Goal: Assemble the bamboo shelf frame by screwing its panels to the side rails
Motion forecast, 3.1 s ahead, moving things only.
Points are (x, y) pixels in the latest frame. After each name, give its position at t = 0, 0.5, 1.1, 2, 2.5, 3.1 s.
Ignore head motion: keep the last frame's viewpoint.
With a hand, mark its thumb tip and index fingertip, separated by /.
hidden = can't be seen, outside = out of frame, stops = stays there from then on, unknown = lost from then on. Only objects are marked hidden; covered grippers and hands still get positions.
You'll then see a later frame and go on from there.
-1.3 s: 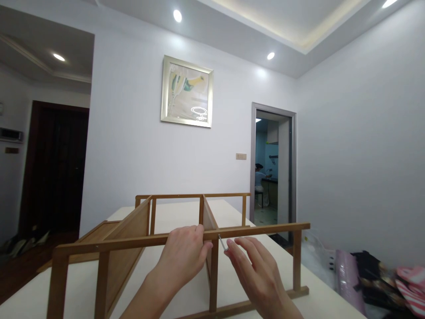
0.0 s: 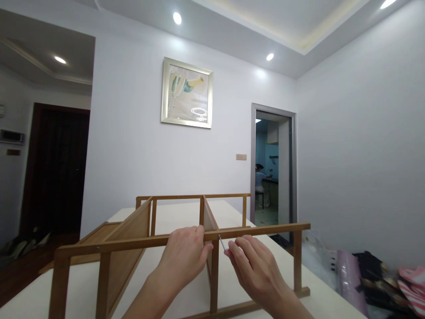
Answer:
right hand: (231, 252)/(227, 247) (230, 251)/(229, 249) (228, 253)/(228, 255) (233, 260)/(222, 246) stops

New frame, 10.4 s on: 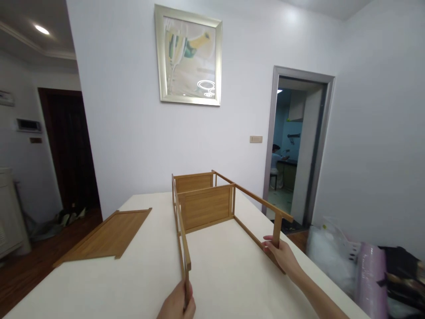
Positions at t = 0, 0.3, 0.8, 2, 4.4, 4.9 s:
bamboo shelf frame: (207, 211) (200, 216) (199, 231) (200, 224) (201, 224) (205, 230)
bamboo shelf panel: (110, 234) (110, 234) (110, 234) (110, 234) (110, 217) hidden
left hand: (191, 293)/(190, 294) (165, 297)/(167, 301) (146, 303)/(152, 300) (137, 258)/(131, 258) (56, 248)/(83, 229) unknown
right hand: (267, 242)/(265, 239) (260, 258)/(258, 260) (266, 277)/(264, 274) (264, 273)/(264, 275) (265, 273)/(264, 274) (268, 274)/(273, 266)

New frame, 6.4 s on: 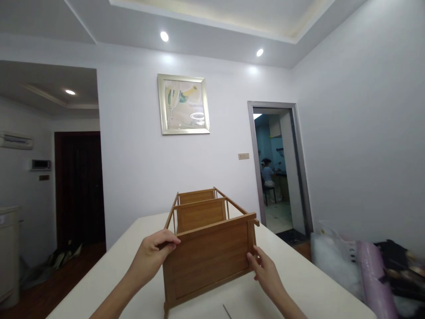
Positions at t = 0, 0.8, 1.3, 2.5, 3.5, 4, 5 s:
bamboo shelf panel: (209, 260) (211, 258) (210, 256) (198, 257) (202, 259) (202, 257) (207, 255)
left hand: (175, 242)/(178, 245) (172, 246)/(172, 237) (175, 282)/(170, 278) (173, 281)/(168, 278) (174, 280)/(172, 274) (174, 281)/(172, 274) (175, 276)/(174, 274)
right hand: (250, 252)/(249, 246) (248, 257)/(249, 256) (243, 256)/(244, 254) (254, 272)/(244, 260) (244, 270)/(247, 270) (244, 265)/(241, 262) (242, 271)/(242, 270)

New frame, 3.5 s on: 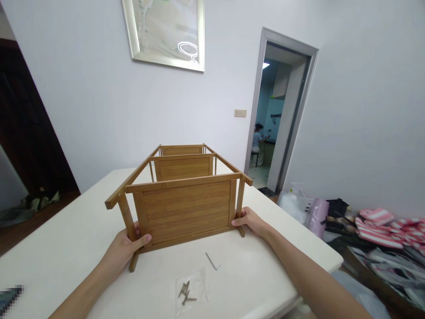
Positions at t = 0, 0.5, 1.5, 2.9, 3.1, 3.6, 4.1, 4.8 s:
bamboo shelf frame: (184, 169) (182, 167) (177, 167) (179, 167) (178, 167) (179, 170) (178, 171) (160, 168)
right hand: (232, 223)/(235, 222) (235, 220)/(230, 216) (230, 224)/(230, 222) (230, 225)/(230, 222) (230, 225)/(231, 223) (231, 223)/(230, 221) (230, 224)/(230, 223) (216, 197)/(212, 178)

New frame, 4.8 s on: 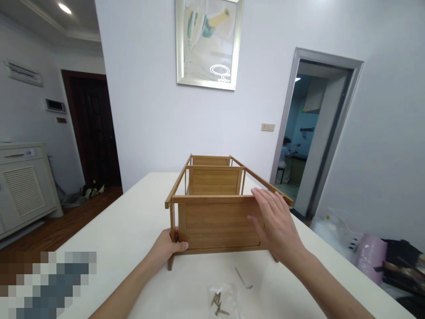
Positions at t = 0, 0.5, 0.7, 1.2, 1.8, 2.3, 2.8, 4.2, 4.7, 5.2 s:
bamboo shelf panel: (222, 223) (223, 234) (228, 235) (226, 238) (224, 226) (223, 220) (230, 233) (228, 294) stops
left hand: (190, 245)/(188, 234) (187, 230)/(178, 222) (184, 232)/(173, 222) (180, 226)/(177, 251) (190, 241)/(192, 230) (186, 236)/(187, 226) (187, 239)/(188, 237) unknown
right hand: (254, 214)/(251, 194) (258, 237)/(253, 238) (260, 251)/(252, 249) (261, 256)/(253, 251) (257, 254)/(254, 246) (274, 239)/(274, 232) (272, 244)/(274, 244) (277, 256)/(277, 243) (279, 255)/(273, 239) (276, 252)/(267, 236)

